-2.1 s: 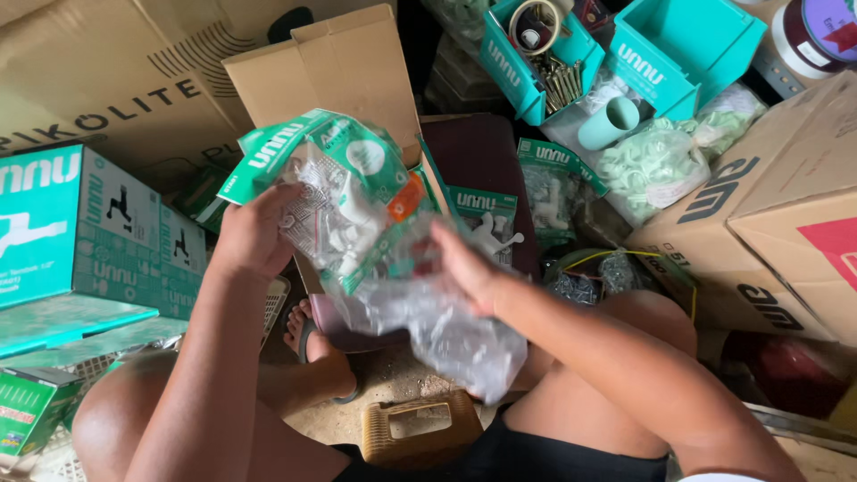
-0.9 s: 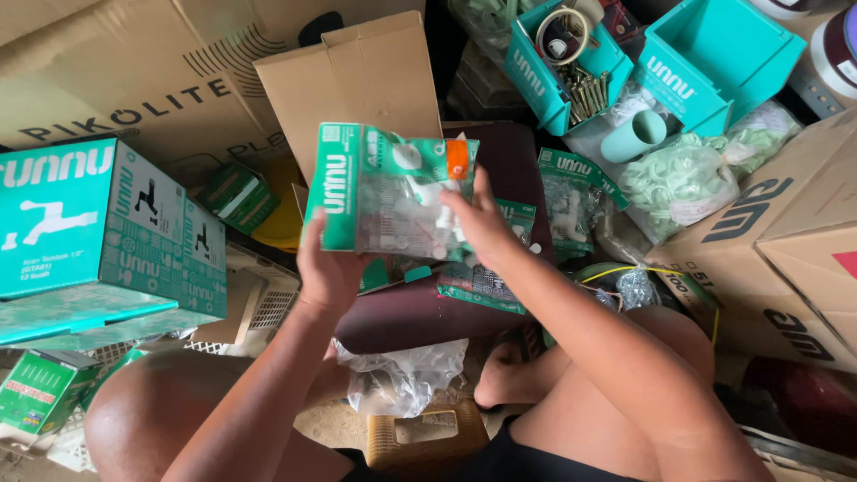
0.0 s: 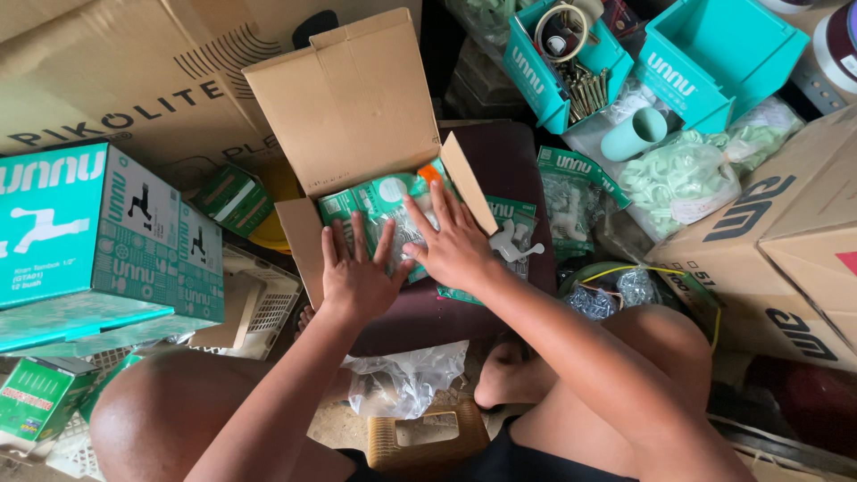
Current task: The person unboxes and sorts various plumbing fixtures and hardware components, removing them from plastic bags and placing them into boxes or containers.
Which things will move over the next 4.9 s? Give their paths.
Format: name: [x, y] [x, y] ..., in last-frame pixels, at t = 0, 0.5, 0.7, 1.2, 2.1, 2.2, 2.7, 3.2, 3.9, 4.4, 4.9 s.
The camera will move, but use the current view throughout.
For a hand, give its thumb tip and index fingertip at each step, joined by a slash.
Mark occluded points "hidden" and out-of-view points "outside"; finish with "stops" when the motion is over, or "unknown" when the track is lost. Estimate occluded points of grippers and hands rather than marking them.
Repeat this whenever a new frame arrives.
bunch of green faucet packets: [391, 218] [394, 218] [394, 213] [422, 214] [446, 213] [445, 215] [452, 212] [460, 208] stops
bunch of green faucet packets: [576, 198] [576, 198] [576, 198] [576, 198] [595, 188] [607, 175] [453, 162] [379, 196] [366, 182] [375, 185] [407, 111]
green faucet packet: hidden hidden hidden hidden hidden hidden hidden hidden hidden [608, 186] [436, 200]
left hand: [414, 265]/[390, 225] [409, 254]/[385, 218] [394, 261]/[384, 217] [403, 228]/[394, 194] [425, 217]/[415, 183] [425, 216]/[415, 185] [384, 151]/[439, 157] [367, 186]/[369, 179] [346, 170]/[343, 197] [351, 169]/[336, 202] [403, 179]/[401, 154]
right hand: [404, 244]/[406, 198] [422, 236]/[410, 200] [416, 253]/[410, 195] [576, 229]/[579, 202] [617, 213]/[620, 180] [635, 197]/[647, 157] [502, 222]/[475, 196] [588, 203]/[585, 198] [580, 205]/[575, 207] [638, 167]/[612, 159] [466, 119]/[449, 88]

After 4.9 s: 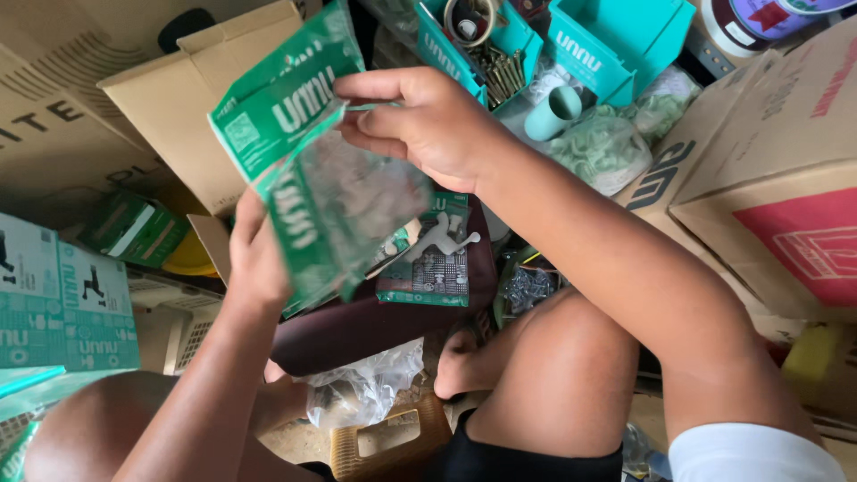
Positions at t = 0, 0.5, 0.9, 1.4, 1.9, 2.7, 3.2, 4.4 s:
bunch of green faucet packets: [297, 114] [273, 113] [252, 126] [272, 132] [233, 130] [53, 132] outside [167, 140]
green faucet packet: [341, 208] [341, 186] [301, 180] [316, 179] [271, 182] [106, 176] [47, 178] [218, 195]
green faucet packet: hidden hidden hidden hidden [527, 221] [343, 115] [319, 141] [329, 248]
left hand: [300, 190]/[298, 161] [303, 163]/[299, 188] [242, 169]/[256, 168] [258, 171]/[262, 164] [225, 172]/[226, 161] outside outside [124, 177]/[127, 168]
right hand: [355, 119]/[336, 86] [289, 110]/[315, 106] [495, 195]/[492, 198] [491, 277]/[490, 265] [556, 200]/[541, 206] [383, 123]/[407, 140] [344, 160]/[377, 185] [317, 278]/[318, 231]

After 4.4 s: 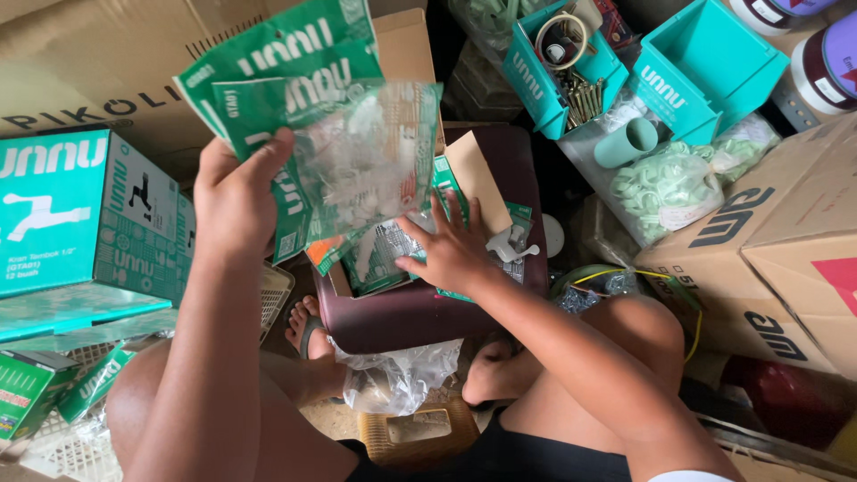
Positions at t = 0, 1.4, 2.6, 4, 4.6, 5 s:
open cardboard box of faucet packets: [402, 214] [402, 214] [402, 214] [442, 167] [667, 190] [652, 199]
bunch of green faucet packets: [315, 114] [357, 201] [390, 218] [449, 191] [644, 201] [638, 198]
green faucet packet: [345, 167] [418, 162] hidden hidden hidden hidden
left hand: [279, 139]/[281, 132] [297, 205]/[315, 208] [416, 263]/[384, 202] [354, 181]/[345, 196] [602, 135]/[595, 138] [599, 144]/[601, 139]
right hand: [395, 260]/[399, 218] [463, 185]/[460, 186] [405, 228]/[403, 182] [523, 191]/[521, 189] [668, 262]/[675, 257] [641, 262]/[644, 272]

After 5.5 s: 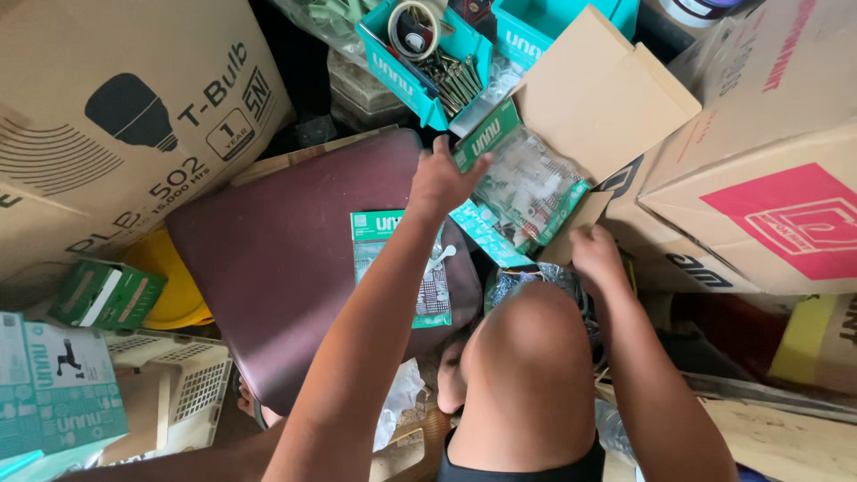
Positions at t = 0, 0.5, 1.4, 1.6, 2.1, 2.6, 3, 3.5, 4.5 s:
open cardboard box of faucet packets: [536, 174] [539, 179] [522, 191] stops
teal Unnu faucet box: [16, 382] [16, 382] [16, 382] [16, 382] outside [230, 280] [281, 279] [261, 303] [267, 290]
left hand: [484, 159]/[446, 142] [471, 176]/[457, 157] [193, 341]/[202, 310] outside outside [183, 406]/[147, 415] [241, 376]/[207, 376] [232, 391]/[195, 366] [270, 368]/[260, 320]
right hand: [578, 231]/[581, 234] [576, 233]/[580, 243] [258, 298]/[263, 262] [21, 362]/[79, 320] outside [281, 293]/[290, 238] [330, 307]/[348, 259] [310, 333]/[318, 268] [348, 330]/[309, 277]

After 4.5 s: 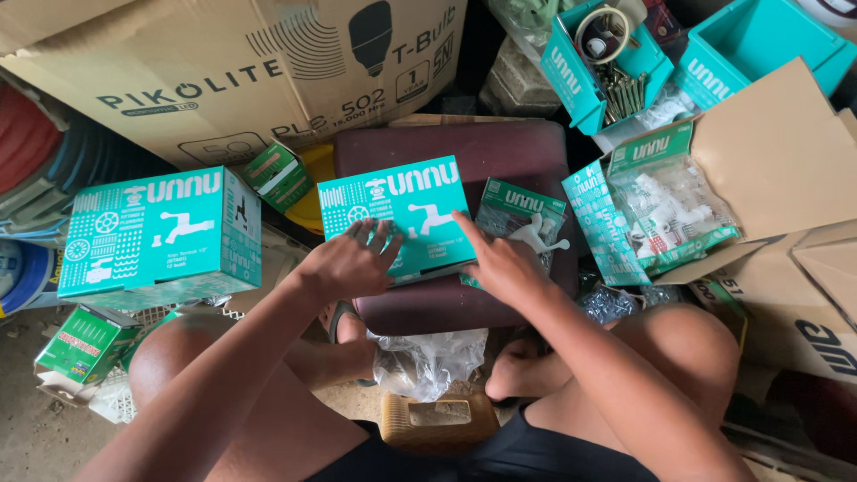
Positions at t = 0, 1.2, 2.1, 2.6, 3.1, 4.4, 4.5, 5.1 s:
green packet with white faucet: [518, 232] [518, 232] [518, 232] [522, 237] [519, 234] [675, 200] [670, 199] [684, 203]
left hand: [391, 279]/[400, 236] [396, 280]/[395, 235] [390, 288]/[405, 201] stops
right hand: [470, 271]/[456, 213] [434, 277]/[437, 279] [442, 273]/[434, 268] [534, 211]/[561, 240] [532, 213]/[543, 215] [683, 173]/[708, 157] [681, 165]/[719, 149] [498, 287]/[507, 266]

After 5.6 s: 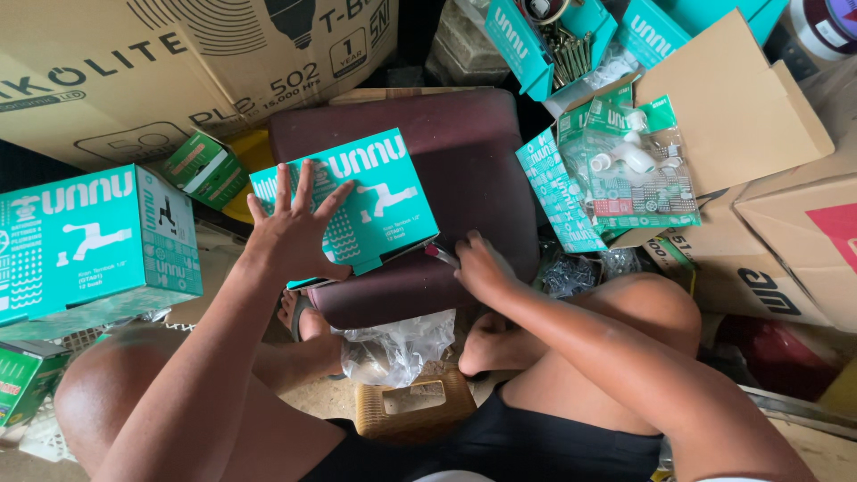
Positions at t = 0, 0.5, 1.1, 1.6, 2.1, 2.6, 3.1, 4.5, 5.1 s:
small pink and metal stapler: [442, 254] [403, 322] [394, 258] hidden hidden hidden hidden hidden hidden
clear plastic bag of white faucets: hidden hidden hidden [349, 224] [349, 224] [349, 224] [349, 224] [338, 203] [310, 183]
left hand: [348, 277]/[350, 183] [349, 277]/[351, 185] [349, 277]/[353, 193] [350, 241]/[341, 193] [201, 142]/[224, 74] [304, 158]/[243, 102] [304, 199]/[245, 139] [359, 217]/[361, 193] [266, 164]/[264, 162]
right hand: [453, 270]/[460, 247] [421, 329]/[428, 326] [404, 277]/[407, 276] [398, 272]/[395, 249] [409, 257]/[397, 253] [407, 224]/[410, 169] [452, 188]/[445, 163] [404, 197]/[403, 180] [432, 156]/[431, 149]

